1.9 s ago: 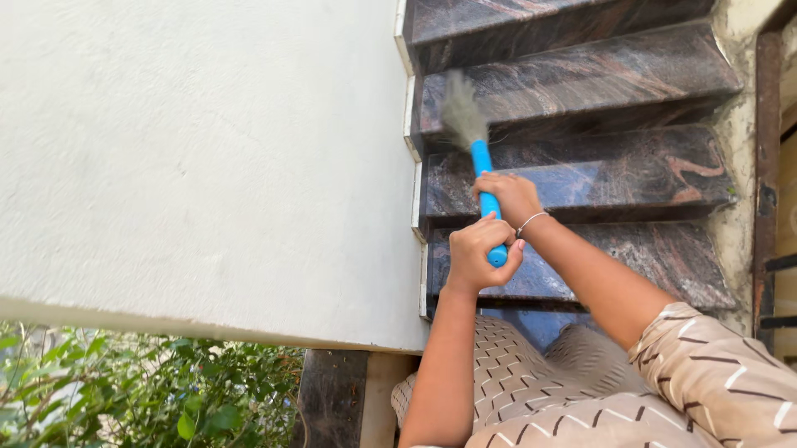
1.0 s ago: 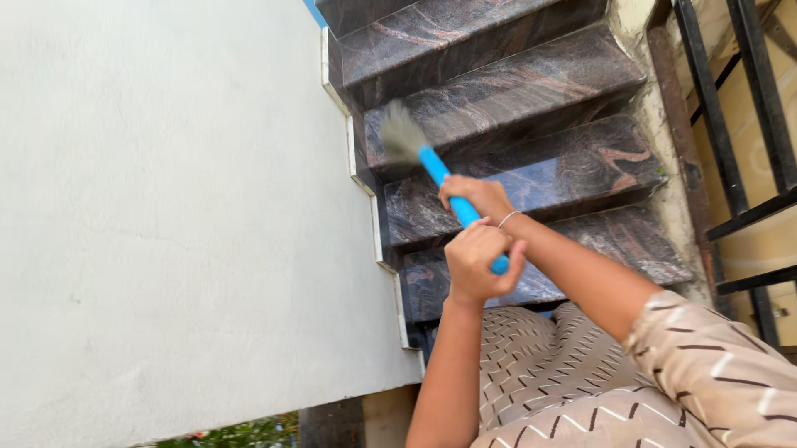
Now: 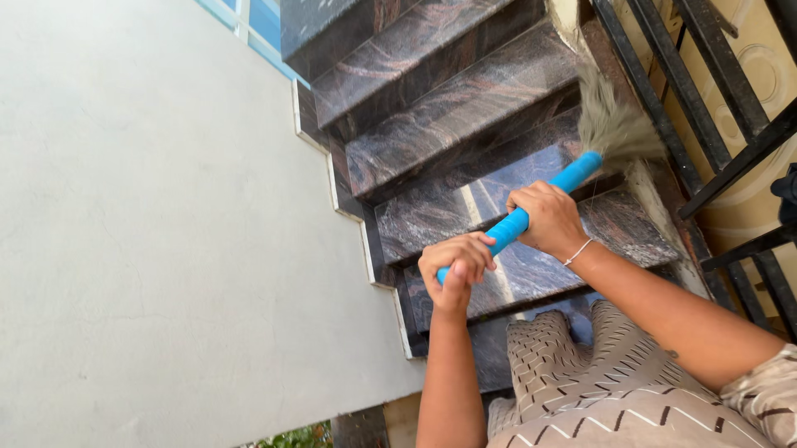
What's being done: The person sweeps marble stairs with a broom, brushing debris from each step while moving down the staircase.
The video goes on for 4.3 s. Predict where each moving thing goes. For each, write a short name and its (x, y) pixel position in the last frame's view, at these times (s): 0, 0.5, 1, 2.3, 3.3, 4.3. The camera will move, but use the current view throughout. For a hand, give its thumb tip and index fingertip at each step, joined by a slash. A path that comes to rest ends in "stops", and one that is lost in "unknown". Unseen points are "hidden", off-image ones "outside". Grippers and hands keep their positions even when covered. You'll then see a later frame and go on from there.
grass broom with blue handle: (570, 178) (529, 173) (600, 177) (471, 264) (495, 153) (614, 106)
left hand: (474, 260)/(481, 278) (572, 241)/(564, 248) (615, 234)/(612, 240) (562, 301)/(534, 261) (479, 294)/(478, 288) (574, 227)/(586, 208)
right hand: (517, 222)/(518, 212) (516, 215)/(523, 207) (564, 207)/(574, 203) (530, 245)/(523, 233) (538, 139)/(547, 114) (602, 113)/(606, 106)

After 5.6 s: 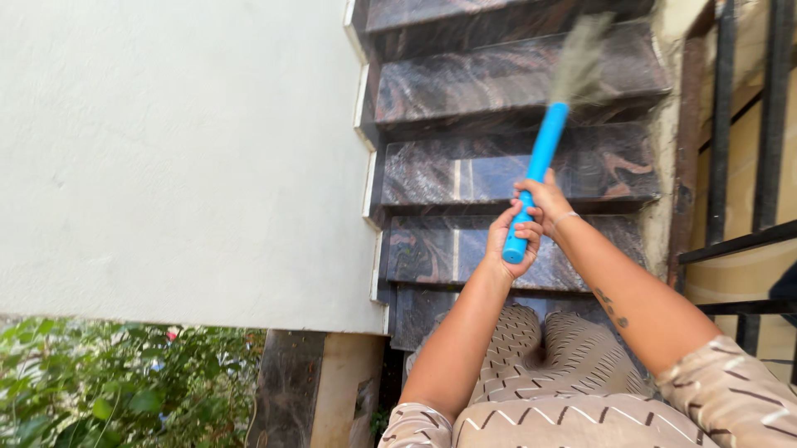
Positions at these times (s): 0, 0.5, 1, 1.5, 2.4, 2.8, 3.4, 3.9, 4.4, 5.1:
grass broom with blue handle: (549, 132) (484, 155) (572, 137) (475, 150) (493, 138) (598, 113) (567, 109) (526, 113) (645, 109) (643, 110)
left hand: (517, 203)/(521, 203) (482, 214)/(490, 212) (445, 215)/(453, 210) (436, 212)/(443, 205) (493, 200)/(488, 184) (494, 195)/(490, 182) (495, 195)/(492, 182) (504, 195)/(503, 184) (509, 203)/(509, 194) (445, 216)/(447, 208)
right hand: (518, 184)/(530, 173) (533, 175)/(528, 179) (535, 188)/(559, 175) (532, 165)/(519, 169) (562, 147)/(554, 154) (550, 169)/(576, 143) (618, 112)/(611, 118) (584, 145)/(577, 141) (611, 166)/(625, 139) (624, 152)/(629, 149)

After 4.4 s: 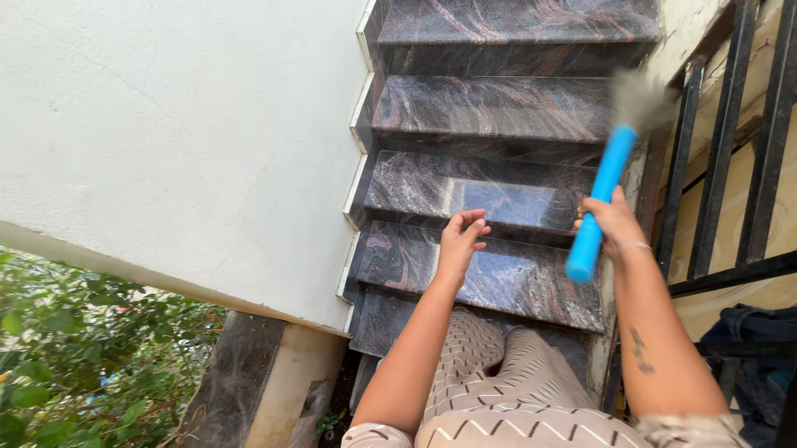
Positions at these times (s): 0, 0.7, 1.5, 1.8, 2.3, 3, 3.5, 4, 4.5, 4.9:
grass broom with blue handle: (616, 156) (616, 158) (380, 156) (367, 159) (359, 150) (500, 143) (426, 227) (280, 373) (368, 389) (372, 391)
left hand: (481, 220)/(483, 212) (420, 224)/(423, 217) (418, 249)/(406, 243) (365, 209)/(355, 218) (381, 206)/(370, 216) (436, 195)/(435, 203) (340, 239)/(352, 256) (353, 356)/(347, 379) (422, 386)/(405, 388) (391, 437)/(386, 435)
right hand: (580, 202)/(597, 181) (595, 193)/(601, 191) (414, 193)/(416, 181) (396, 203)/(386, 176) (379, 190)/(376, 188) (469, 194)/(464, 186) (397, 258)/(393, 252) (326, 386)/(325, 384) (403, 390)/(405, 398) (418, 411)/(418, 406)

